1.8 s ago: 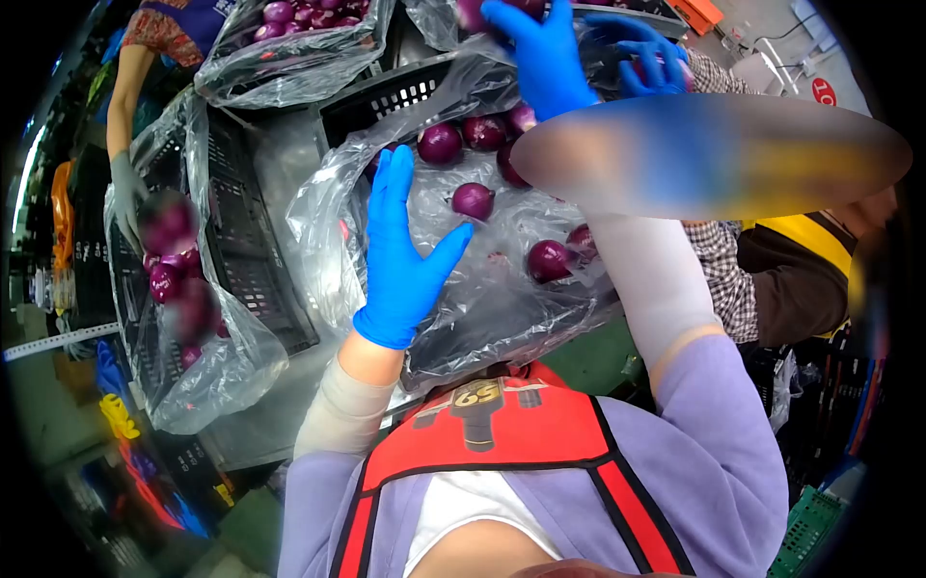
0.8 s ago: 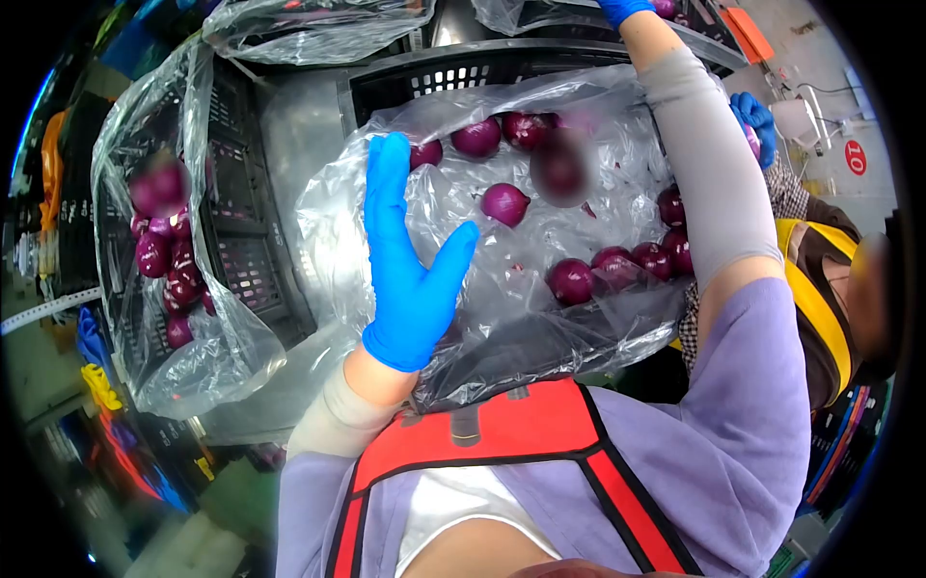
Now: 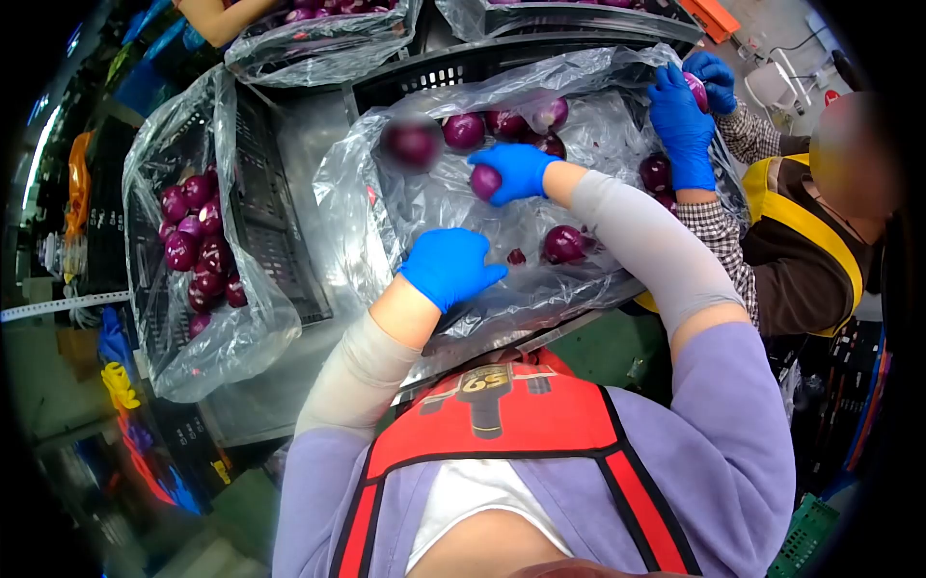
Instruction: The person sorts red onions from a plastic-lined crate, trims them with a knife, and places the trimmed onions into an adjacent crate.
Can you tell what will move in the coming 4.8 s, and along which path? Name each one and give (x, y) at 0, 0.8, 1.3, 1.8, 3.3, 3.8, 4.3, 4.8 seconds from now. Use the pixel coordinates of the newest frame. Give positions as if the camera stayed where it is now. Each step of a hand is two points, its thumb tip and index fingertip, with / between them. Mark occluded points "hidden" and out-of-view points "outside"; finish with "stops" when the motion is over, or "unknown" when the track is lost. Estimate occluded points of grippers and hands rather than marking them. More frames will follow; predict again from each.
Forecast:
red onion: (486, 181) (477, 178) (487, 184) (452, 145) (508, 105) (498, 126) (490, 133) (486, 136)
left hand: (501, 278)/(477, 263) (439, 200)/(404, 154) (501, 231)/(453, 152) (500, 172)/(422, 106) (492, 139)/(463, 88) (483, 146)/(464, 92) (481, 141)/(448, 81) (466, 129)/(441, 95)
right hand: (495, 202)/(467, 161) (518, 217)/(452, 121) (554, 186)/(433, 136) (502, 127)/(441, 139) (544, 91)/(506, 81) (511, 114)/(490, 94) (507, 118)/(485, 114) (507, 105)/(471, 130)

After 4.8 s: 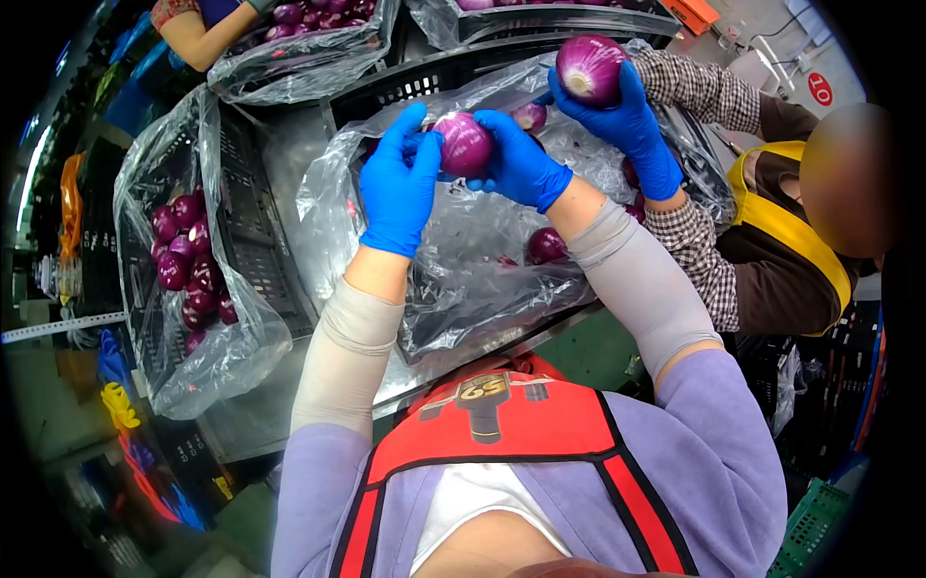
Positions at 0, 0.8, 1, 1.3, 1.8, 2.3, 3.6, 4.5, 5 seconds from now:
red onion: (462, 144) (258, 256) (162, 400) (217, 418) (262, 389) stops
red onion: (590, 71) (590, 71) (590, 71) (592, 93) (467, 146) (356, 216) (190, 327) (216, 337) (216, 337)
red onion: (546, 246) (546, 246) (546, 246) (546, 246) (546, 246) (546, 246) (546, 246) (488, 199) (432, 171)
left hand: (439, 139)/(414, 107) (250, 296)/(252, 214) (169, 401)/(153, 400) (222, 400)/(206, 421) (224, 404)/(203, 436) (348, 299)/(239, 237) (200, 339)/(182, 332) (182, 265)/(163, 243) (441, 216)/(378, 134)
right hand: (478, 113)/(445, 140) (509, 98)/(490, 99) (485, 165)/(470, 140) (645, 98)/(658, 50) (487, 182)/(464, 86) (371, 171)/(339, 183) (526, 182)/(514, 169) (489, 223)/(480, 182) (435, 214)/(440, 113)

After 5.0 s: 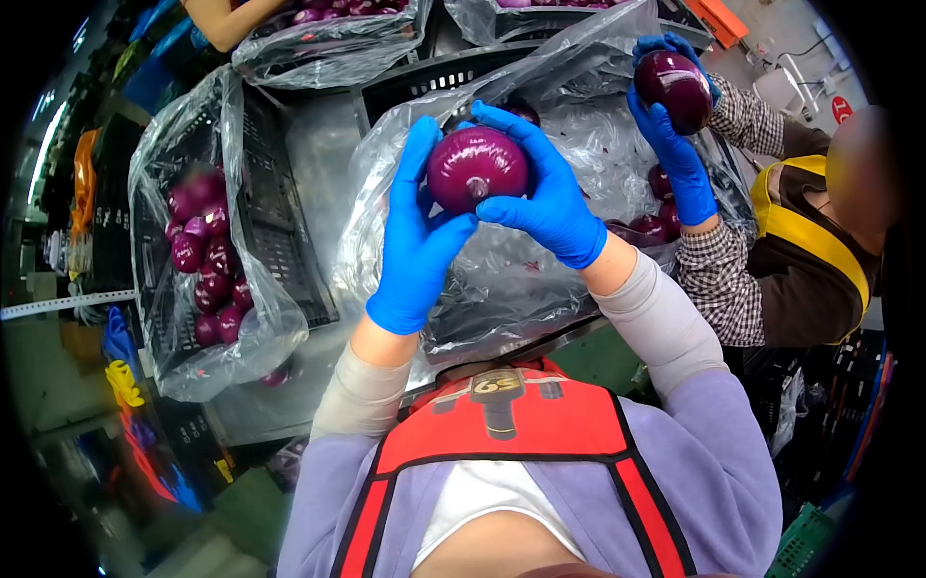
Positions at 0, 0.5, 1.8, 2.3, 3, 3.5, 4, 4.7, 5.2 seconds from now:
red onion: (476, 171) (467, 173) (464, 144) (434, 167) (463, 151) (452, 185) (461, 187) (474, 195) (452, 205)
small onion tip piece: (476, 186) (472, 173) (425, 149) hidden hidden hidden hidden hidden hidden
left hand: (479, 217)/(419, 126) (479, 222)/(416, 134) (466, 194)/(400, 134) (430, 198)/(424, 149) (398, 180)/(423, 153) (433, 211)/(413, 136) (439, 210)/(418, 137) (458, 222)/(438, 139) (403, 203)/(437, 145)
right hand: (475, 215)/(484, 111) (481, 187)/(472, 120) (514, 127)/(457, 143) (496, 140)/(468, 159) (471, 192)/(481, 111) (464, 222)/(470, 125) (499, 166)/(478, 135) (496, 162)/(482, 144) (506, 154)/(480, 167)

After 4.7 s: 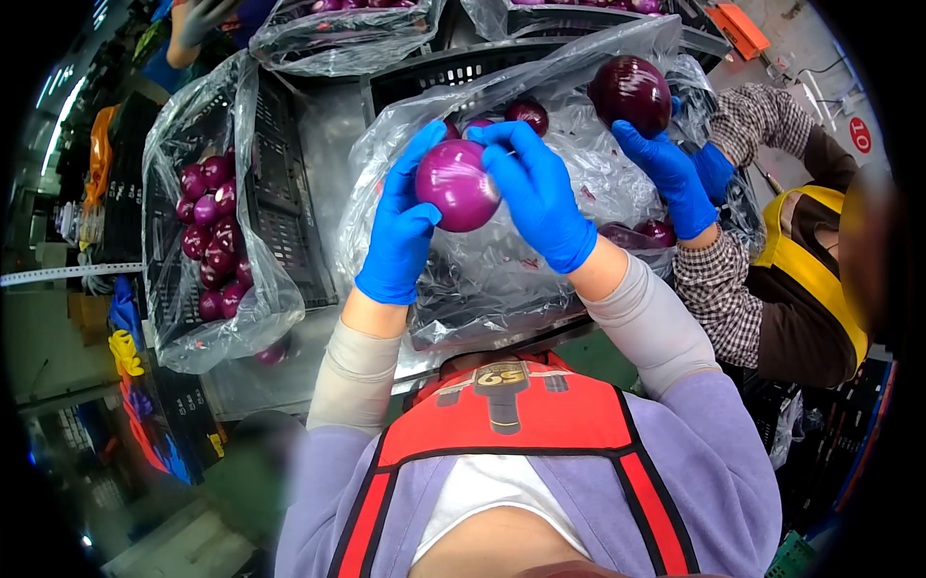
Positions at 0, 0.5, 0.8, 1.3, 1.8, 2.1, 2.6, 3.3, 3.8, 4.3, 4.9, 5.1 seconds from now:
red onion: (459, 185) (438, 193) (441, 195) (450, 185) (479, 154) (445, 176) (350, 187) (247, 318) (211, 386) (207, 387) (223, 391) (231, 393)
knife with wooden handle: hidden hidden hidden hidden hidden hidden hidden hidden (378, 273) (338, 329) (273, 376) (255, 392)
small onion tip piece: hidden hidden hidden hidden (448, 146) hidden hidden hidden (197, 375) (208, 380) (217, 375) (228, 377)
left hand: (443, 211)/(433, 130) (390, 189)/(433, 136) (396, 196)/(434, 137) (451, 212)/(402, 126) (488, 223)/(400, 134) (455, 219)/(436, 144) (285, 210)/(380, 164) (210, 341)/(285, 291) (233, 419)/(185, 342) (249, 412)/(170, 353) (248, 437)/(200, 338) (264, 444)/(206, 342)
right hand: (486, 154)/(476, 137) (497, 147)/(473, 159) (495, 149)/(472, 161) (463, 184)/(455, 133) (516, 112)/(448, 133) (489, 135)/(427, 183) (475, 145)/(450, 182) (374, 400)/(352, 383) (384, 309)/(381, 267) (351, 365)/(341, 337) (294, 396)/(269, 377) (287, 398)/(248, 390)

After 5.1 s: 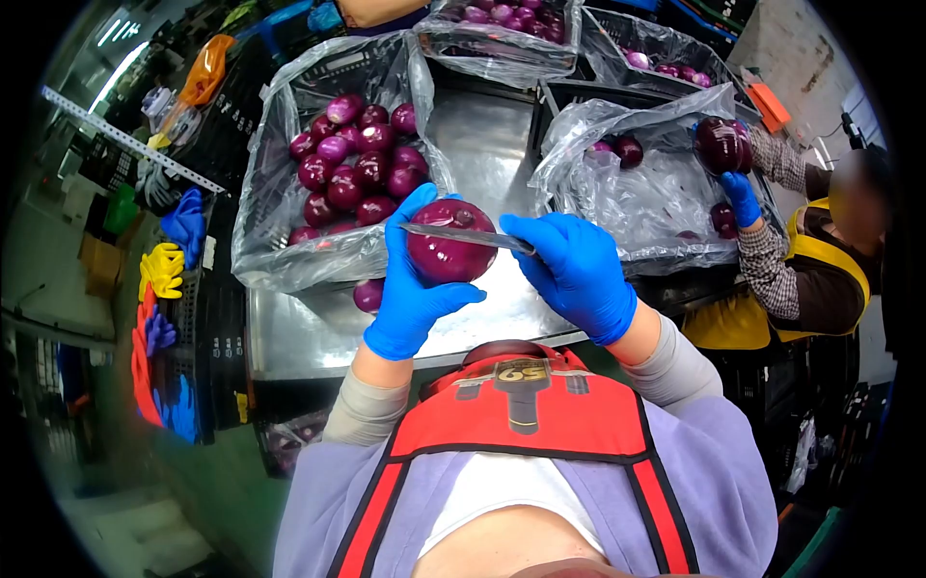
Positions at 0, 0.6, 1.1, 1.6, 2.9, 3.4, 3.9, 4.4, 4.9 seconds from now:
small onion tip piece: (463, 218) (476, 219) (477, 217) (480, 225) stops
left hand: (485, 301)/(424, 191) (499, 296)/(441, 190) (498, 293)/(439, 190) (493, 297)/(446, 194) (456, 277)/(475, 204) (452, 279)/(476, 203) (450, 271)/(468, 206) (478, 283)/(470, 187) (457, 276)/(468, 201)
right hand: (520, 257)/(508, 222) (525, 253)/(511, 210) (523, 248)/(509, 212) (523, 247)/(512, 213) (529, 241)/(513, 214) (531, 241)/(516, 205) (530, 242)/(516, 204) (528, 233)/(508, 197) (525, 233)/(512, 202)

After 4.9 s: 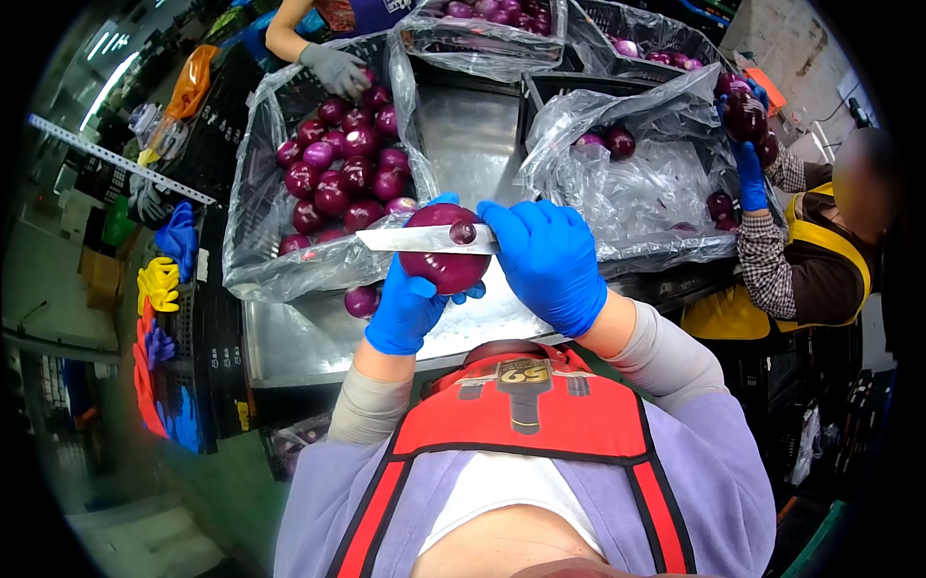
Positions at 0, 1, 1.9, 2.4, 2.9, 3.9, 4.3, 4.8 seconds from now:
red onion: (444, 247) (443, 247) (454, 248) (459, 254) (468, 250) (456, 257) (459, 254) (320, 147)
knife with wooden handle: (453, 240) (455, 244) (459, 248) (465, 254) (477, 246) (503, 235) (505, 259) (495, 248)
small onion tip piece: (462, 233) (453, 233) (457, 236) (459, 245) (470, 237) hidden hidden (462, 253)
left hand: (432, 289)/(447, 207) (408, 264)/(448, 211) (433, 269)/(465, 212) (414, 261)/(460, 227) (446, 288)/(479, 227) (417, 273)/(487, 221) (420, 284)/(481, 206) (339, 168)/(300, 126)
right hand: (505, 238)/(489, 207) (505, 244)/(488, 205) (516, 247)/(494, 208) (509, 254)/(504, 218) (529, 252)/(510, 215) (497, 271)/(491, 255) (496, 277)/(498, 245) (632, 195)/(622, 164)

